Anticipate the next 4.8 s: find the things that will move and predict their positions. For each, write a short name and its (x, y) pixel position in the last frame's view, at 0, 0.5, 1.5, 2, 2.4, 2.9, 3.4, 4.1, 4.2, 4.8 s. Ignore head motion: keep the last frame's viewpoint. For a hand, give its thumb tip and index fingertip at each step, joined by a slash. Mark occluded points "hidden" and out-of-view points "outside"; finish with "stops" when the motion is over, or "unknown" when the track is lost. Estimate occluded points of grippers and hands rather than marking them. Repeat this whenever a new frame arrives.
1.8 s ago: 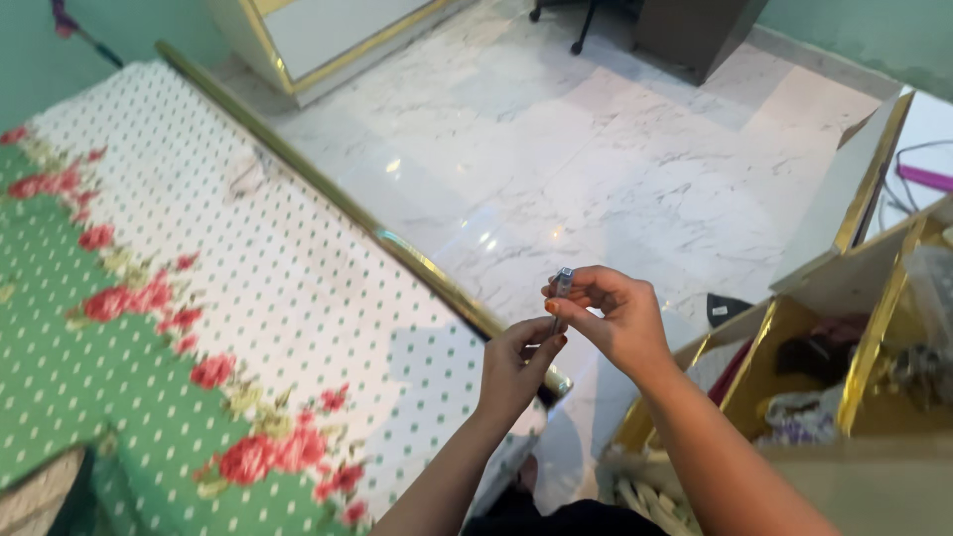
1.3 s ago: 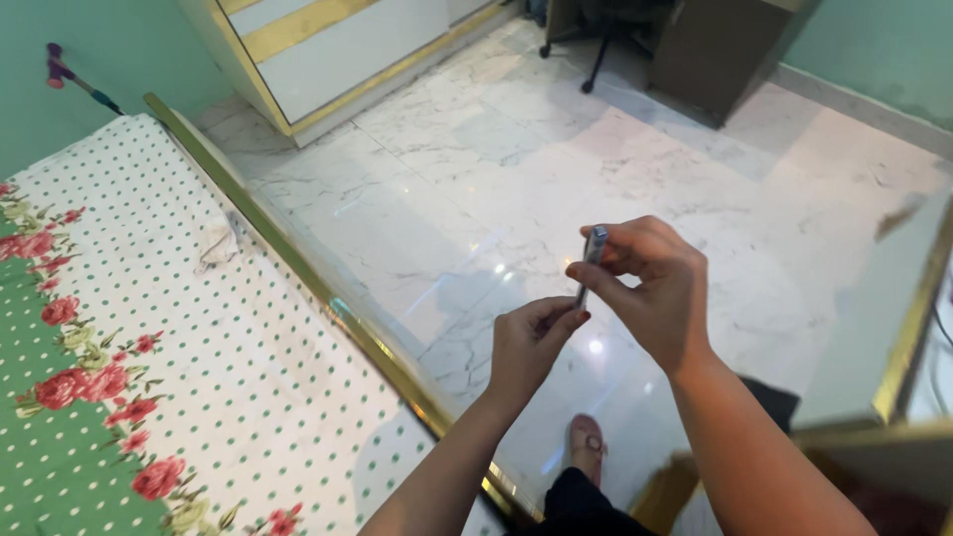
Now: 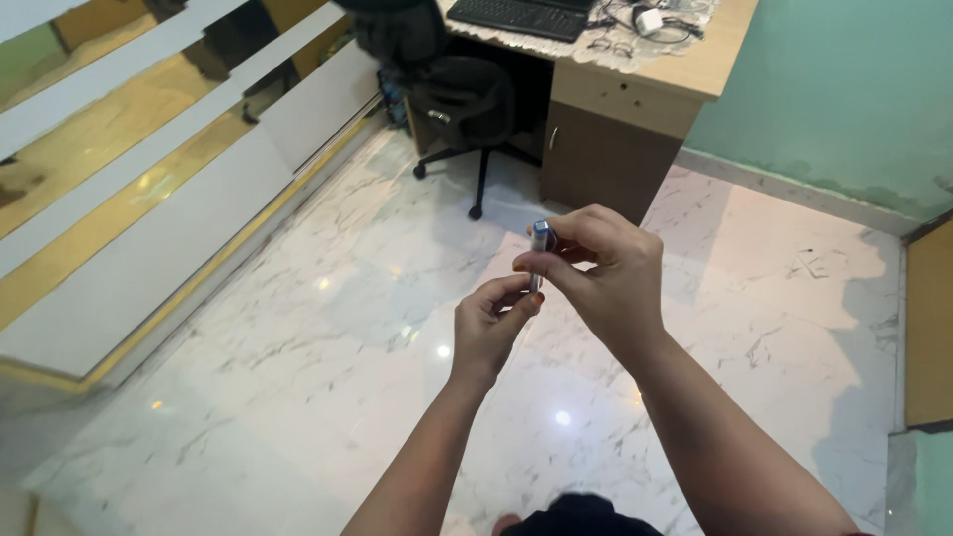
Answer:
small silver nail clipper: (538, 256) (583, 72) outside outside outside outside hidden hidden hidden hidden
left hand: (538, 300)/(534, 280) (579, 119)/(577, 107) outside outside outside outside outside outside outside (450, 145)/(408, 138)
right hand: (527, 252)/(535, 231) (583, 52)/(584, 17) outside outside outside outside outside outside outside (438, 138)/(390, 102)

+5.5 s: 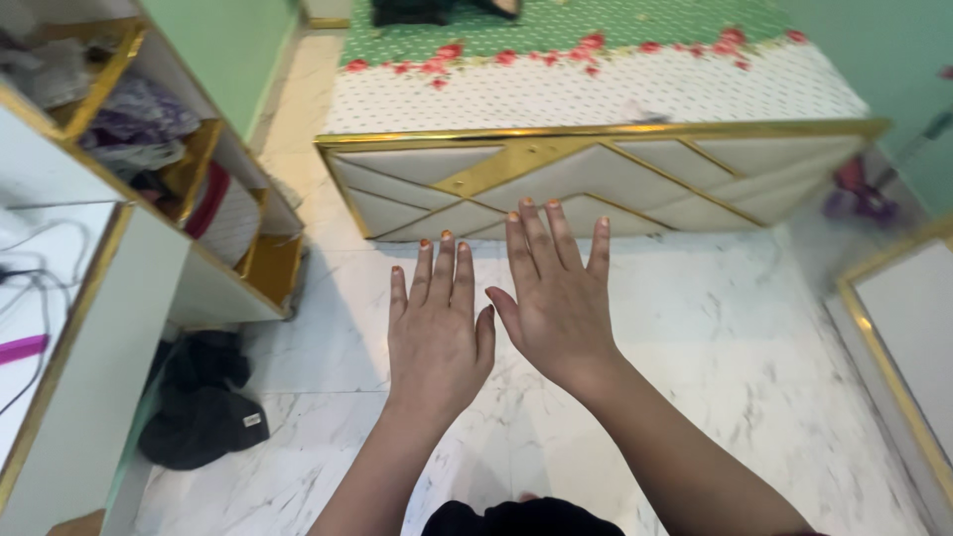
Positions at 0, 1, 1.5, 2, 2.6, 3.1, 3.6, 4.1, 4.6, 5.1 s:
blue checkered suitcase: (432, 10) (432, 10) (432, 10) (432, 10) (432, 10) (432, 10) (432, 10) (432, 10) (432, 10) (440, 51)
left hand: (483, 312)/(458, 246) (320, 118)/(289, 66) (299, 39)/outside outside outside outside outside outside outside outside
right hand: (492, 291)/(515, 218) (318, 102)/(326, 37) (299, 27)/outside outside outside outside outside outside outside (490, 17)/(494, 27)

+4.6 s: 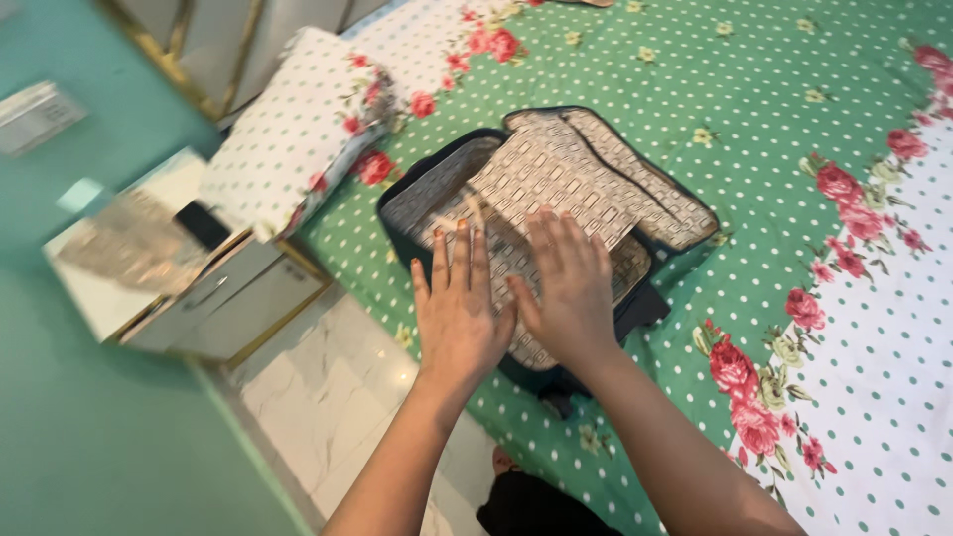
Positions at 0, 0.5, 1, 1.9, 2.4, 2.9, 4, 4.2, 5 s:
blue checkered suitcase: (529, 246) (523, 289) (522, 287) (510, 268) (513, 287) (508, 284) (521, 267) stops
left hand: (509, 298)/(476, 233) (530, 288)/(511, 244) (515, 283)/(499, 253) (473, 235)/(470, 240) (457, 299)/(472, 306) (477, 295)/(462, 301) (489, 284)/(467, 303) (496, 294)/(469, 308) (497, 336)/(481, 330)
right hand: (520, 282)/(541, 224) (686, 249)/(684, 254) (689, 260)/(701, 242) (699, 312)/(690, 289) (675, 291)/(659, 269) (674, 290)/(670, 285) (562, 434)/(563, 428) (554, 434)/(554, 426) (548, 437)/(548, 436)

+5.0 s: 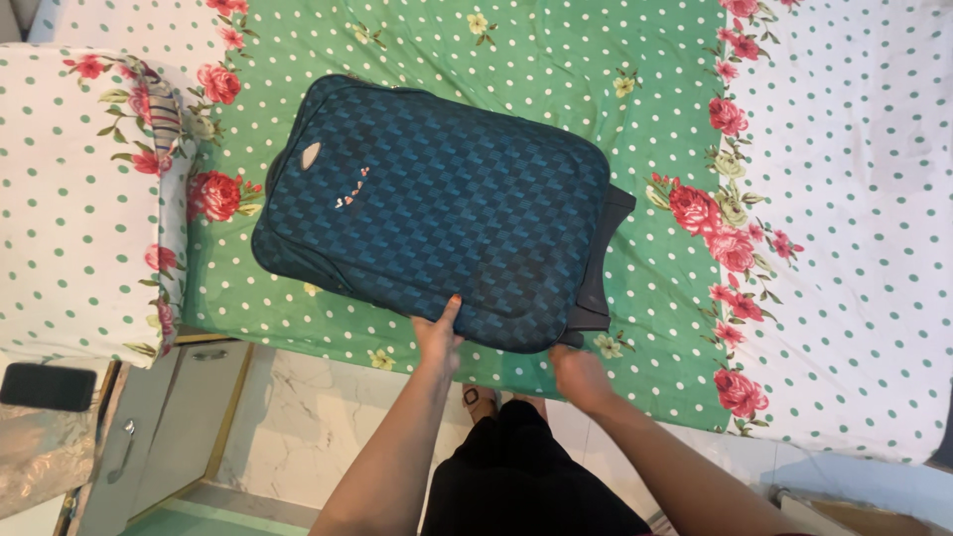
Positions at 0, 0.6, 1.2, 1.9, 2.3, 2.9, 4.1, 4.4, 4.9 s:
left hand: (458, 298)/(437, 297) (504, 322)/(497, 326) (533, 348)/(525, 347) (532, 359)/(524, 365) (528, 361)/(525, 363) (515, 344)/(517, 341) (512, 354)/(505, 359) (531, 364)/(530, 365) (511, 344)/(501, 358)
right hand: (556, 360)/(556, 359) (517, 379)/(528, 373) (536, 384)/(530, 359) (533, 323)/(547, 347) (536, 317)/(539, 333) (548, 298)/(560, 305) (534, 319)/(548, 328) (541, 317)/(551, 322) (547, 317)/(556, 314)

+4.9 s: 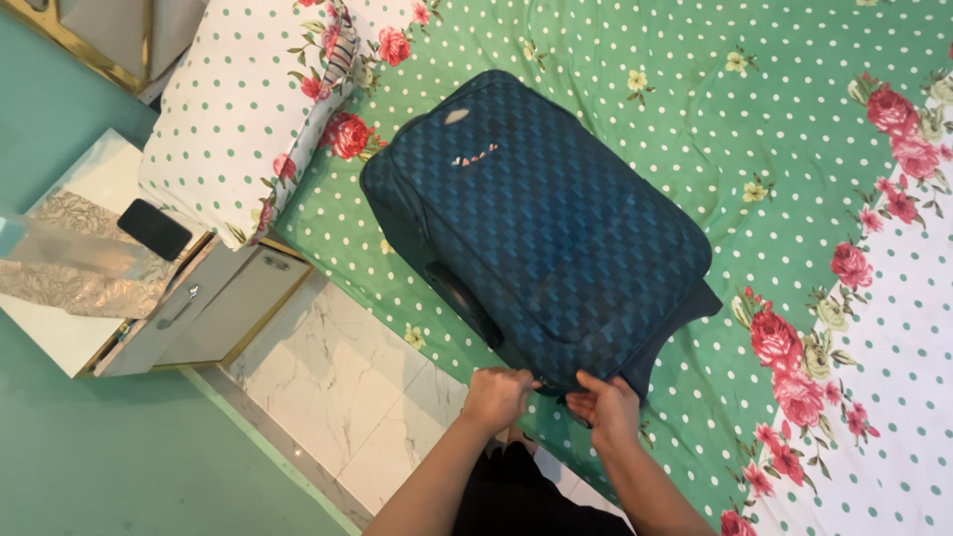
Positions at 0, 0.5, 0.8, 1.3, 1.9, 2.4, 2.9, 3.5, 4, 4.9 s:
blue checkered suitcase: (536, 232) (560, 249) (564, 254) (559, 265) (557, 291) (551, 280) (553, 271) (552, 257) (557, 254) (557, 247)
left hand: (536, 382)/(521, 390) (481, 309)/(479, 311) (414, 232)/(403, 217) (429, 165)/(438, 160) (507, 120)/(521, 127) (492, 111)/(499, 113) (467, 115)/(475, 115) (450, 114)/(457, 110) (450, 125)/(460, 121) (458, 117)/(459, 120)
right hand: (581, 375)/(590, 377) (638, 387)/(652, 405) (652, 401)/(682, 409) (634, 439)/(660, 418) (637, 467)/(668, 457) (502, 267)/(527, 233) (489, 170)/(505, 162) (491, 137)/(500, 121) (474, 135)/(473, 120) (471, 121)/(471, 111)

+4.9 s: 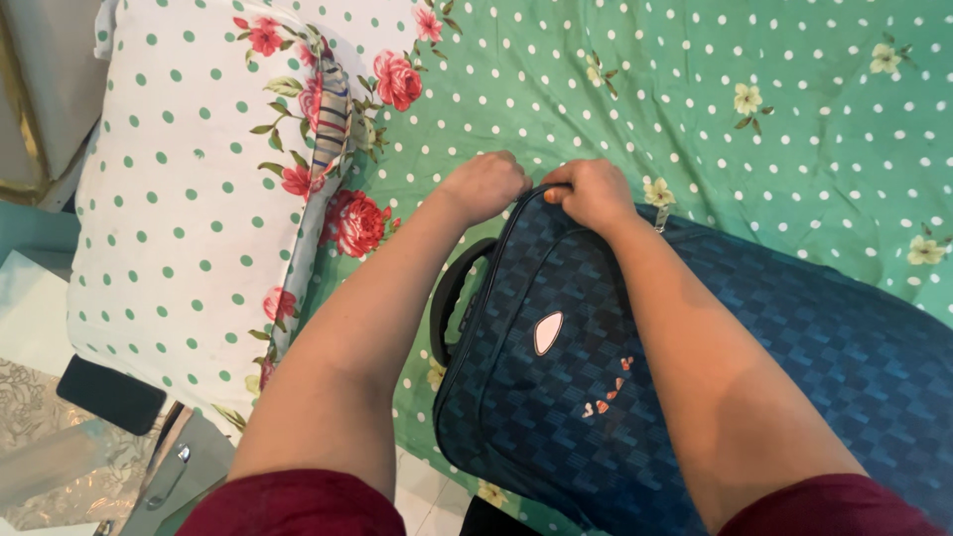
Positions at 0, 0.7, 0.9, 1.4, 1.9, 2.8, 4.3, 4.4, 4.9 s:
blue checkered suitcase: (700, 387) (705, 398) (691, 391) (676, 360) (675, 364) (645, 350) (644, 348) (648, 350) (674, 363)
left hand: (519, 189)/(520, 190) (483, 305)/(479, 280) (459, 364)/(457, 343) (492, 404)/(466, 399) (581, 427)/(573, 421) outside outside/(686, 531) (662, 533)/(646, 500) (564, 468)/(576, 454)
right hand: (541, 195)/(538, 179) (736, 345)/(751, 317) (866, 495)/(910, 483) outside/(786, 534) outside outside outside outside (593, 490)/(595, 486)

